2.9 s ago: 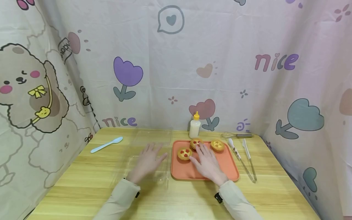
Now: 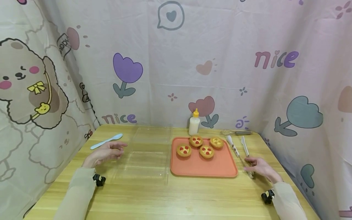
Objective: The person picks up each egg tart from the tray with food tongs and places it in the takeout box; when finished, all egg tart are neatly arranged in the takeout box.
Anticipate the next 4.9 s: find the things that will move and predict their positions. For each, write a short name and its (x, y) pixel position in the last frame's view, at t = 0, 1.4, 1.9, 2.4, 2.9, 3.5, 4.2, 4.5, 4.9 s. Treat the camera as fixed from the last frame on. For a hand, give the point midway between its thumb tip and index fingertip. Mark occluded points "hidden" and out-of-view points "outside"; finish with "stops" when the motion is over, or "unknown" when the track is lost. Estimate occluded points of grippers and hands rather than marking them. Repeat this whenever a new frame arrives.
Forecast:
white-tipped metal food tongs: (243, 155) (235, 149) (233, 150) (234, 150) (234, 149) (230, 147) (215, 147) (209, 149) (200, 150)
egg tart with yellow fruit: (217, 142) (217, 142) (217, 142) (216, 143) (216, 142) (212, 139) (196, 139) (189, 142) (179, 144)
right hand: (243, 166) (240, 154) (238, 156) (237, 155) (238, 155) (235, 151) (221, 152) (213, 154) (204, 155)

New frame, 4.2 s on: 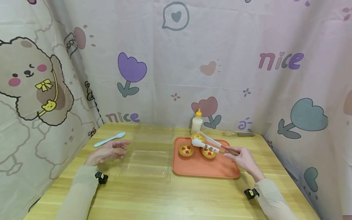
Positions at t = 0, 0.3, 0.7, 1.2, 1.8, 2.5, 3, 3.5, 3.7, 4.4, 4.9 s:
white-tipped metal food tongs: (217, 147) (211, 149) (202, 150) (190, 152) (179, 151) (167, 153) (163, 153) (160, 152) stops
egg tart with yellow fruit: (198, 139) (191, 142) (181, 143) (170, 145) (160, 147) (147, 151) (142, 152) (140, 152) stops
right hand: (223, 152) (215, 154) (205, 155) (193, 158) (182, 156) (169, 157) (163, 155) (161, 154) stops

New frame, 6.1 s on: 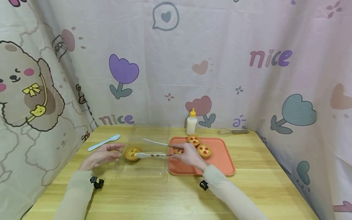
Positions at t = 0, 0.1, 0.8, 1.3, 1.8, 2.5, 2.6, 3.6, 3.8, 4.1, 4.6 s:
white-tipped metal food tongs: (163, 150) (167, 150) (182, 147) (192, 148) (203, 148) (219, 149) (221, 150) (224, 153) stops
right hand: (167, 153) (169, 152) (186, 150) (196, 152) (208, 152) (225, 152) (226, 153) (229, 157) stops

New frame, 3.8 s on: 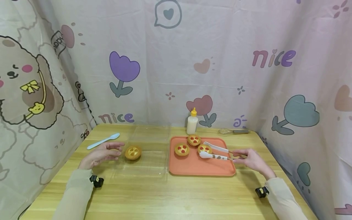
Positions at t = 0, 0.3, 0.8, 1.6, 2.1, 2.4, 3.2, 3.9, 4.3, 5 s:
white-tipped metal food tongs: (225, 154) (225, 154) (224, 152) (210, 149) (201, 148) (195, 149) (178, 155) (166, 158) stops
egg tart with red fruit: (205, 151) (205, 151) (203, 148) (189, 145) (178, 143) (172, 145) (156, 153) (144, 160) (143, 163) (142, 163)
right hand: (230, 158) (230, 158) (230, 156) (215, 154) (206, 153) (199, 153) (182, 158) (170, 160) (166, 161) (167, 159)

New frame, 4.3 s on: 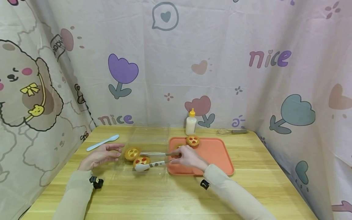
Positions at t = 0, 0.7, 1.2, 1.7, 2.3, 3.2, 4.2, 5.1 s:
white-tipped metal food tongs: (163, 159) (164, 158) (166, 157) (163, 158) (164, 158) (163, 159) (164, 158) (176, 150)
egg tart with red fruit: (142, 163) (141, 163) (142, 164) (137, 166) (137, 166) stops
right hand: (165, 161) (166, 159) (168, 160) (165, 160) (166, 160) (165, 160) (166, 160) (179, 153)

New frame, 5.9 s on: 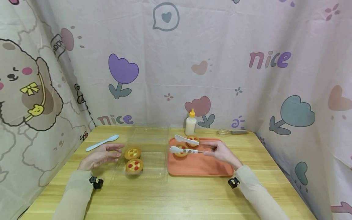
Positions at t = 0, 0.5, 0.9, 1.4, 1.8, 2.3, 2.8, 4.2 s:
white-tipped metal food tongs: (196, 147) (199, 150) (199, 152) (199, 152) (199, 149) (198, 146) (195, 145) (174, 149)
egg tart with red fruit: (180, 152) (180, 152) (180, 152) (180, 151) (180, 146) (177, 143) (174, 142) (154, 150)
right hand: (198, 149) (202, 153) (203, 154) (203, 155) (203, 152) (202, 149) (199, 147) (176, 152)

